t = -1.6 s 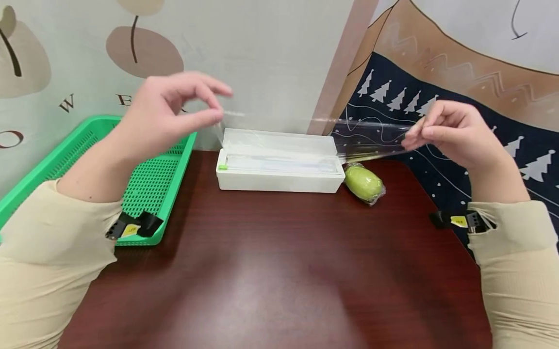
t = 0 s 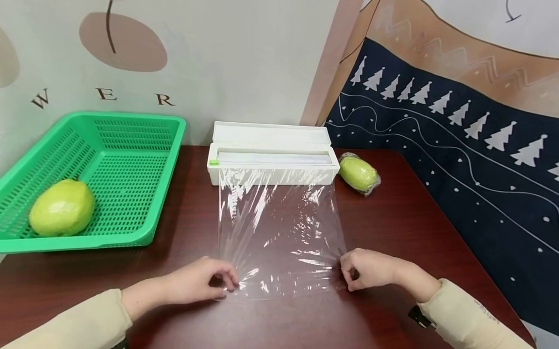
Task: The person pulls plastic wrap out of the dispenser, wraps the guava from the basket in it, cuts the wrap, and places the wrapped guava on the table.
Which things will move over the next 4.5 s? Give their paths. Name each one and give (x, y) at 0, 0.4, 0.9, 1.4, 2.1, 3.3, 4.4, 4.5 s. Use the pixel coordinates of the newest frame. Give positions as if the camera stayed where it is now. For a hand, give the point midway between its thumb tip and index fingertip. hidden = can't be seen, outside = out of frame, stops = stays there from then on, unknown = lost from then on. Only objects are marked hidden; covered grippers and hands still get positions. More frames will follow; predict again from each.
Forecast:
clear plastic wrap sheet: (281, 238) (281, 240) (280, 239) (268, 238) stops
large green guava: (62, 208) (62, 208) (62, 208) (62, 208) (66, 203) (80, 207) (139, 158) (154, 159)
left hand: (225, 292) (233, 267) (221, 241) (213, 222) (67, 191) (63, 200) (127, 154) (142, 154)
right hand: (344, 289) (328, 241) unknown

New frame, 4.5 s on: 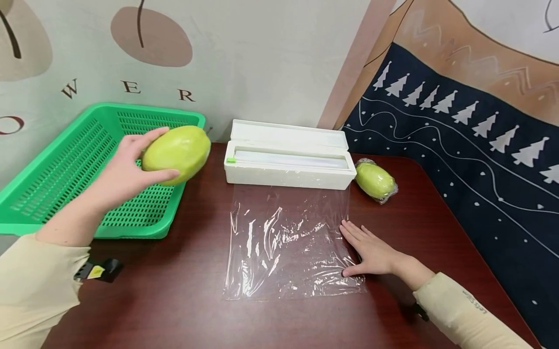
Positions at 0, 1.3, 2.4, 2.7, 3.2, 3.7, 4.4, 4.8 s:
clear plastic wrap sheet: (292, 242) (292, 242) (292, 242) (292, 242) (285, 232) (285, 230) (284, 224) (284, 219)
large green guava: (176, 154) (289, 230) (286, 244) (286, 245) (286, 245) (286, 245) (285, 242) (286, 230)
left hand: (164, 149) (280, 227) (276, 241) (261, 241) (220, 299) (215, 293) (213, 279) (215, 264)

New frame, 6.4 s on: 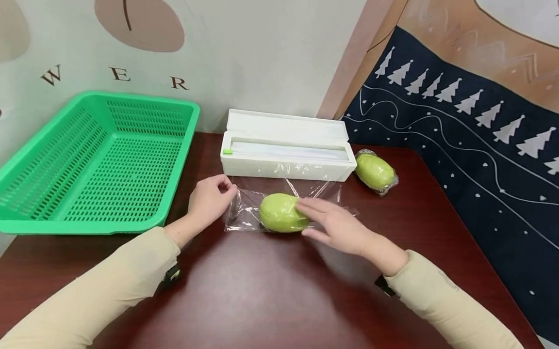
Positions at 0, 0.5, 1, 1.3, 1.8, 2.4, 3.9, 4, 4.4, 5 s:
clear plastic wrap sheet: (290, 205) (289, 199) (291, 195) (291, 193) (290, 189) (290, 187) stops
large green guava: (286, 211) (286, 208) (288, 205) (287, 201) (287, 195) (287, 191) (286, 184) stops
left hand: (224, 190) (265, 205) (278, 207) (275, 200) (273, 193) (269, 187) (269, 177) (268, 175) (268, 175) (259, 173)

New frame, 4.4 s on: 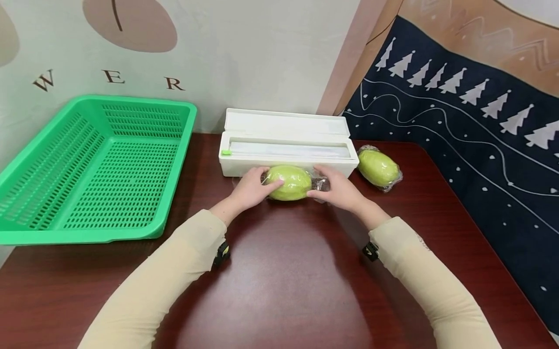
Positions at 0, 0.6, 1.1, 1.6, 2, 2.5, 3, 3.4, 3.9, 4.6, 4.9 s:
large green guava: (288, 182) (288, 186) (288, 191) (287, 192) (288, 195) (286, 197) (287, 191) (288, 187) (287, 185) stops
left hand: (269, 174) (260, 173) (265, 190) (256, 180) (262, 186) (263, 188) (270, 185) (268, 187) (267, 183) (269, 177) (267, 176)
right hand: (302, 179) (295, 183) (295, 189) (296, 191) (296, 194) (294, 195) (293, 194) (294, 190) (293, 187) (297, 182) (297, 179)

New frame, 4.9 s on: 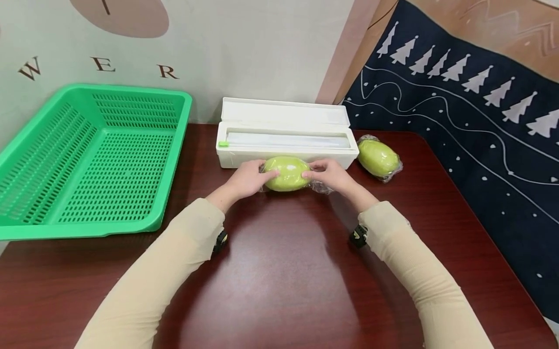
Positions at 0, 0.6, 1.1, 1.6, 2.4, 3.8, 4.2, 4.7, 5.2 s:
clear plastic wrap sheet: (289, 174) (288, 171) (287, 171) (288, 172) (284, 181) (248, 186) stops
large green guava: (286, 174) (285, 172) (285, 173) (286, 173) (283, 178) (271, 182) stops
left hand: (266, 169) (266, 171) (266, 169) (265, 167) (258, 162) (221, 143) stops
right hand: (296, 171) (296, 171) (295, 171) (296, 170) (295, 173) (223, 137) (219, 141) (220, 145) (223, 145)

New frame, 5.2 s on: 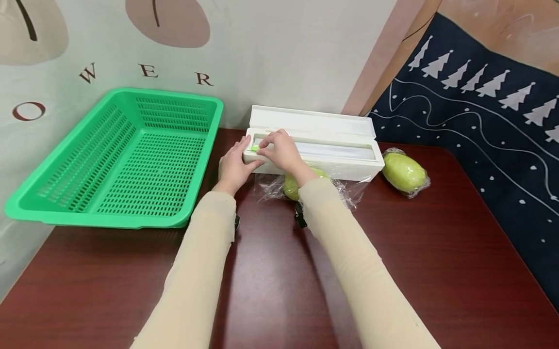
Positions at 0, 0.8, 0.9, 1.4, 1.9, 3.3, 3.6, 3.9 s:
small green slide cutter: (255, 148) (268, 149) (273, 149) (276, 149) (277, 150) (291, 151) stops
right hand: (250, 150) (264, 150) (267, 151) (271, 152) (272, 152) (287, 153) stops

